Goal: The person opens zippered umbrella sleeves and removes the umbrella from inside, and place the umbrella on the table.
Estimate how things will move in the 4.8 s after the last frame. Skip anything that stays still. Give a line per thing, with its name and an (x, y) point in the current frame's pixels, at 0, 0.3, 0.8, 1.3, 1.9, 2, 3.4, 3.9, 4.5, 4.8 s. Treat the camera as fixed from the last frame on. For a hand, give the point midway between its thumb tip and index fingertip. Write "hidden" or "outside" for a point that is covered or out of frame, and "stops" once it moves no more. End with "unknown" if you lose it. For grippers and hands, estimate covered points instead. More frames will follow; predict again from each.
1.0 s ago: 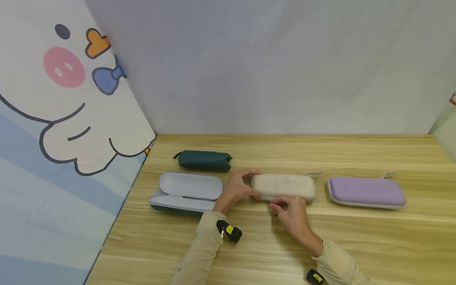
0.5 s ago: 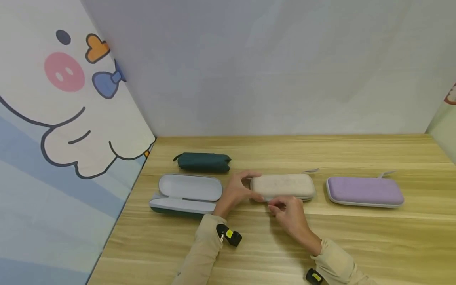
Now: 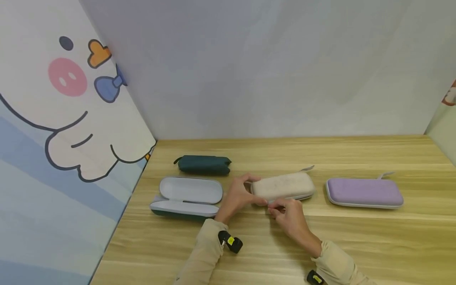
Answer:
beige zippered umbrella case: (283, 188) (283, 187) (282, 188) (281, 186) (277, 185) (277, 185) (270, 186) stops
right hand: (264, 205) (264, 205) (261, 210) (261, 212) (262, 213) (262, 213) (266, 213) (270, 214) (276, 212) (277, 212)

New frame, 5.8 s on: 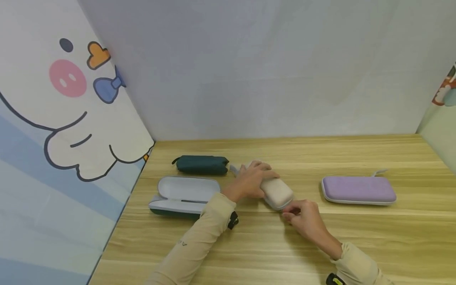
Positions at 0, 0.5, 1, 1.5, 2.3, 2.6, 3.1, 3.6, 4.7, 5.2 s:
left hand: (268, 183) (268, 183) (269, 182) (269, 182) (266, 184) (249, 185) stops
right hand: (277, 210) (279, 210) (280, 209) (281, 207) (283, 205) (286, 202) (287, 201) (286, 202) (280, 202) (276, 202)

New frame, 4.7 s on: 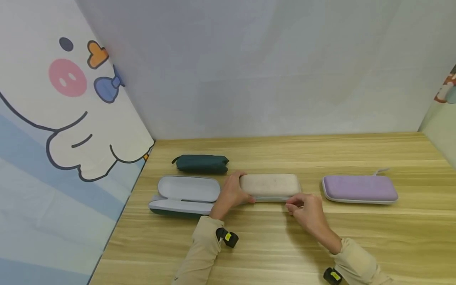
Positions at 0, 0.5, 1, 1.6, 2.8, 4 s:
beige zippered umbrella case: (270, 188) (271, 187) (270, 187) (271, 188) (270, 188) (273, 200)
right hand: (281, 201) (276, 201) (272, 201) (267, 202) (254, 201) (294, 178)

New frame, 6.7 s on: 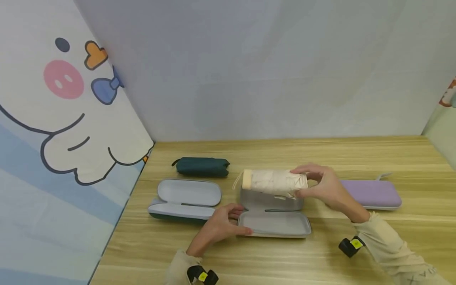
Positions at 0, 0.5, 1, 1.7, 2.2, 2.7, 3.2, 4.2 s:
cream folded umbrella: (274, 181) (274, 169) (271, 162) (266, 166) stops
left hand: (244, 214) (244, 214) (245, 213) (244, 212) (242, 209) (252, 187) (274, 177) (320, 178)
right hand: (287, 181) (286, 169) (280, 162) (273, 163) (274, 164) (285, 161) (299, 165) (346, 172)

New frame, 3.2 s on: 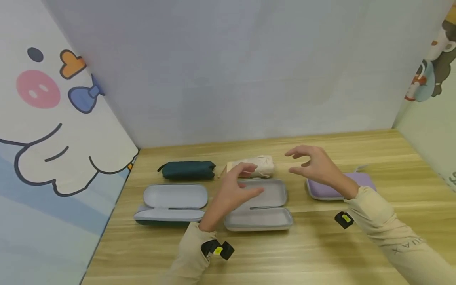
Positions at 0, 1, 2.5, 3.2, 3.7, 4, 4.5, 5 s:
left hand: (256, 175) (301, 173) (316, 183) stops
right hand: (281, 162) (325, 166) (353, 168) (351, 170) (348, 171) (348, 170) (351, 171) (354, 171)

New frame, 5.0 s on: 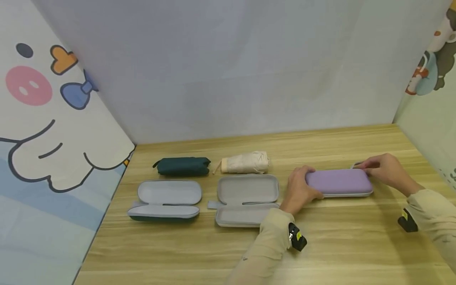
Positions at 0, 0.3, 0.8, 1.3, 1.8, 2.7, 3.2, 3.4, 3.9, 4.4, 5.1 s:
right hand: (351, 168) (352, 169) (354, 171) (356, 174) (357, 176) (360, 181) (364, 184) (364, 185) (363, 186) (364, 190) (364, 195)

